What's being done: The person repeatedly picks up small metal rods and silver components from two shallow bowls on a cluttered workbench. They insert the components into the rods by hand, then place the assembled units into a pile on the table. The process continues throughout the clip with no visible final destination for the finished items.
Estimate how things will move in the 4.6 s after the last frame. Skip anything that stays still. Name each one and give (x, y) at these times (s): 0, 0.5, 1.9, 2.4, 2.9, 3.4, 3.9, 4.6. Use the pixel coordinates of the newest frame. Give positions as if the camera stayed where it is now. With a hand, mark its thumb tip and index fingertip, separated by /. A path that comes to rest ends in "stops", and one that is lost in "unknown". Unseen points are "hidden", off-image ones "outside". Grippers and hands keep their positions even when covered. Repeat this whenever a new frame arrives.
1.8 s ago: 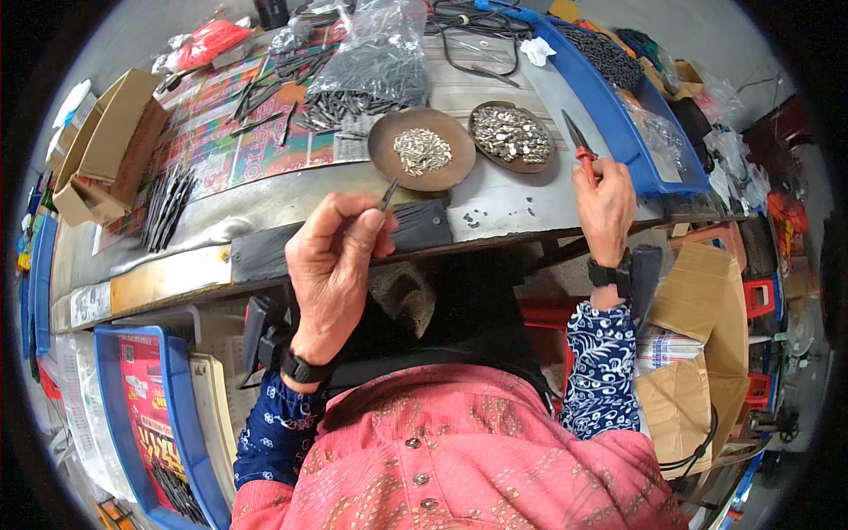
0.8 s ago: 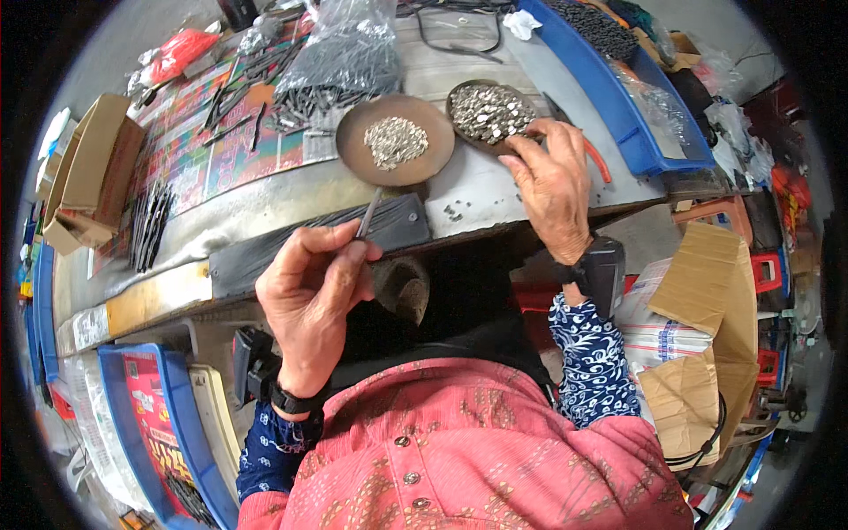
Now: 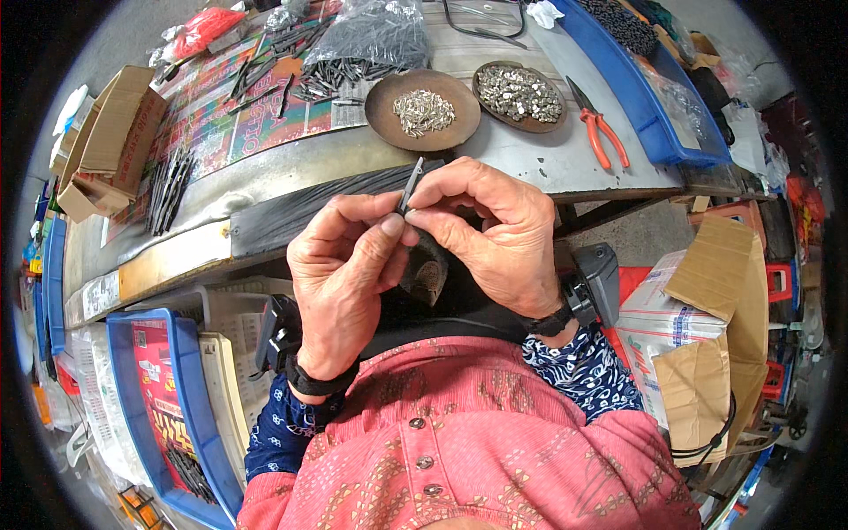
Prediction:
thin black rod: (409, 189) (409, 196) (395, 199) (390, 211) (388, 208) (384, 199) (391, 198) (345, 205)
small silver cap: (408, 211) (400, 218) (389, 215) (390, 220) (385, 223) hidden hidden hidden
left hand: (391, 223)/(396, 201) (391, 230)/(398, 207) (380, 239)/(382, 218) (377, 238)/(381, 220) (370, 242)/(373, 221) (367, 243)/(368, 230) (374, 241)/(378, 226) (321, 237)/(323, 224)
right hand: (417, 217)/(420, 199) (408, 222)/(418, 196) (390, 217)/(403, 213) (374, 210)/(411, 127) (360, 235)/(387, 145) (365, 223)/(397, 222) (377, 219)/(401, 222) (394, 193)/(426, 196)

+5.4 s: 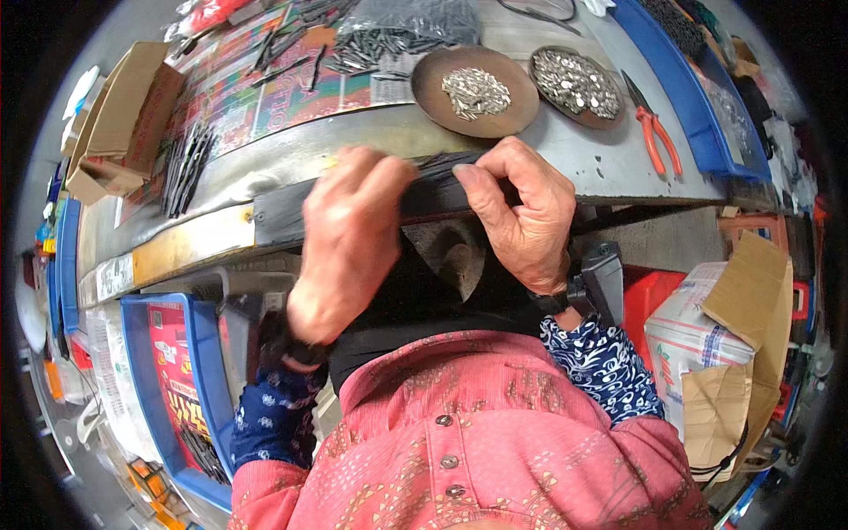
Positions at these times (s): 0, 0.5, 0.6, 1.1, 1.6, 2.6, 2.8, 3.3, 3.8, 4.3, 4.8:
thin black rod: (424, 167) (433, 149) (434, 157) (441, 186) (425, 186) (202, 152) hidden hidden hidden hidden hidden
thin black rod: (317, 68) (317, 68) (317, 68) (317, 68) (317, 68) (317, 68) (317, 68) (317, 68) (316, 65) (357, 111) (407, 203)
left hand: (387, 194)/(404, 178) (401, 181)/(408, 171) (404, 184)/(406, 175) (417, 226)/(421, 208) (402, 238)/(397, 222) (193, 165)/(193, 159) (226, 141)/(222, 137) (312, 64)/(301, 64) (308, 62)/(298, 64) (346, 126)/(351, 115) (399, 221)/(408, 194)
right hand: (453, 169)/(481, 179) (450, 169)/(469, 170) (448, 184)/(468, 181) (420, 211)/(446, 211) (397, 209)/(423, 217) (475, 139)/(477, 116) (474, 141)/(478, 125) (474, 143)/(478, 128) (472, 141)/(478, 130) (482, 134)/(480, 122) (458, 188)/(440, 167)

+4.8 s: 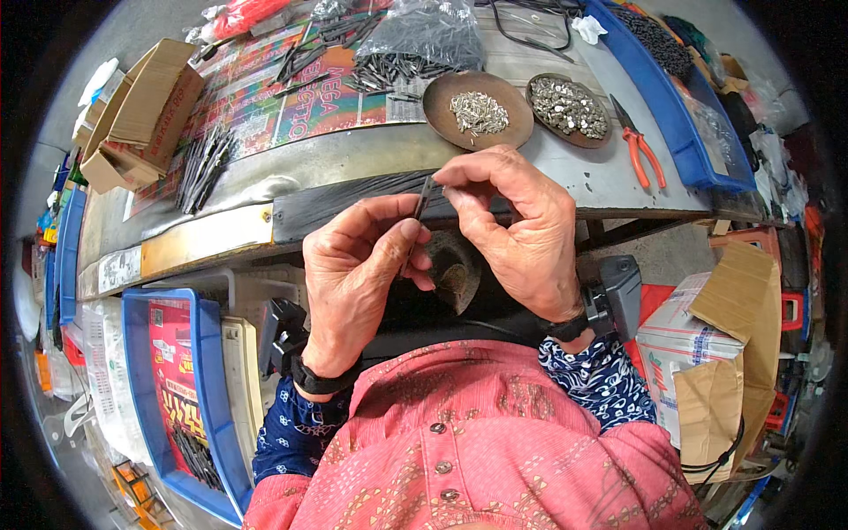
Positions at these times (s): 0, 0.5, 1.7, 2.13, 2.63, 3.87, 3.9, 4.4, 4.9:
thin black rod: (420, 205) (423, 209) (427, 209) (427, 211) (429, 213) hidden hidden (402, 224) (425, 228)
short black rod tip: (404, 98) (404, 98) (404, 98) (404, 98) (404, 98) hidden hidden (425, 184) (437, 209)
small silver pin: (435, 183) (438, 190) (438, 192) (438, 195) (432, 202) hidden hidden (404, 218) (428, 221)
left hand: (411, 223)/(419, 201) (415, 231)/(420, 205) (419, 240)/(421, 209) (420, 240)/(421, 208) (427, 231)/(428, 211) (371, 216)/(366, 227) (371, 218)/(366, 228) (392, 228)/(401, 229) (418, 235)/(422, 235)
right hand: (464, 196)/(449, 175) (451, 198)/(451, 175) (443, 198)/(455, 170) (443, 201)/(454, 175) (436, 213)/(431, 192) (399, 96)/(402, 90) (398, 99)/(401, 92) (432, 182)/(429, 166) (443, 181)/(444, 174)

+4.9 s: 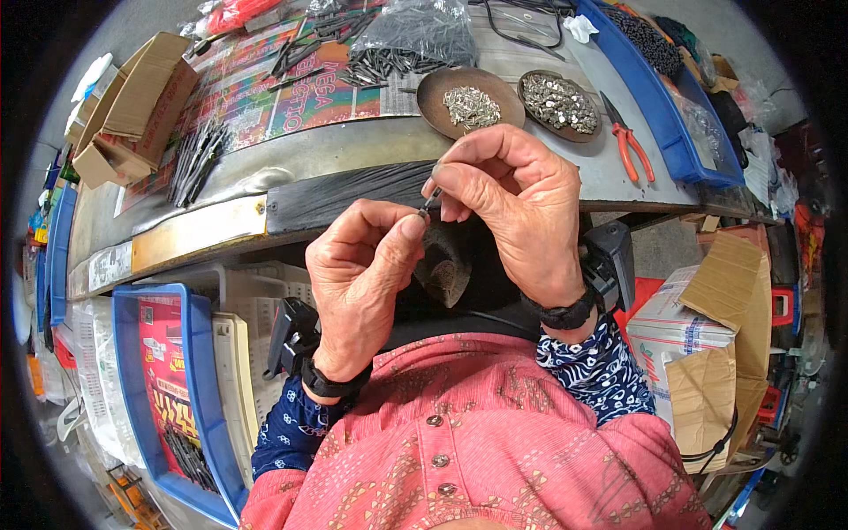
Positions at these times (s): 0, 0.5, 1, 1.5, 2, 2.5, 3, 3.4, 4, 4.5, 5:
red-handled pliers: (625, 135) (625, 135) (625, 135) (625, 135) (623, 135) (507, 129) (519, 115) (588, 104) (620, 130) (627, 132) (627, 132)
thin black rod: (421, 216) (417, 218) (422, 215) (415, 177) (427, 145) (433, 155) (435, 154) (432, 152) (429, 170) (437, 173) (442, 174)
short black rod tip: (433, 196) (423, 203) (429, 204) (430, 158) (441, 127) (441, 141) (444, 139) (442, 138) (446, 152) (456, 152) (458, 153)
left hand: (415, 223)/(418, 223) (412, 225)/(414, 227) (418, 219)/(419, 229) (409, 186)/(412, 188) (422, 156)/(427, 154) (427, 163)/(428, 162) (428, 163)/(429, 164) (425, 161)/(426, 162) (419, 182)/(422, 177) (424, 195)/(428, 178) (428, 200)/(432, 183)
right hand: (440, 169)/(440, 162) (429, 178)/(433, 171) (427, 185)/(436, 181) (593, 137)/(604, 132) (620, 144)/(639, 132) (536, 142)/(545, 124) (519, 147)/(524, 126) (575, 140)/(584, 128) (609, 137)/(626, 134) (554, 142)/(561, 122) (555, 134)/(559, 127)

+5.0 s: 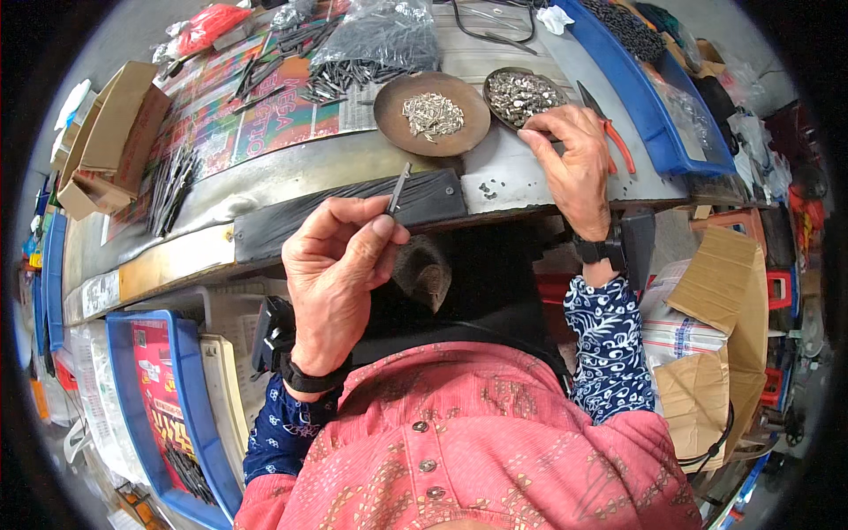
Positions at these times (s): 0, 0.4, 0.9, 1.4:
thin black rod: (396, 193) (404, 200) (404, 208) (402, 216)
short black rod tip: (404, 174) (412, 178) (413, 188) (411, 194)
small silver cap: hidden (432, 202) (398, 231) (394, 239)
left hand: (383, 222)/(387, 204) (390, 230)/(394, 210) (390, 238)/(394, 219) (384, 246)/(389, 225)
right hand: (525, 134)/(529, 126) (449, 207)/(447, 195) (414, 229)/(415, 219) (404, 234)/(422, 199)

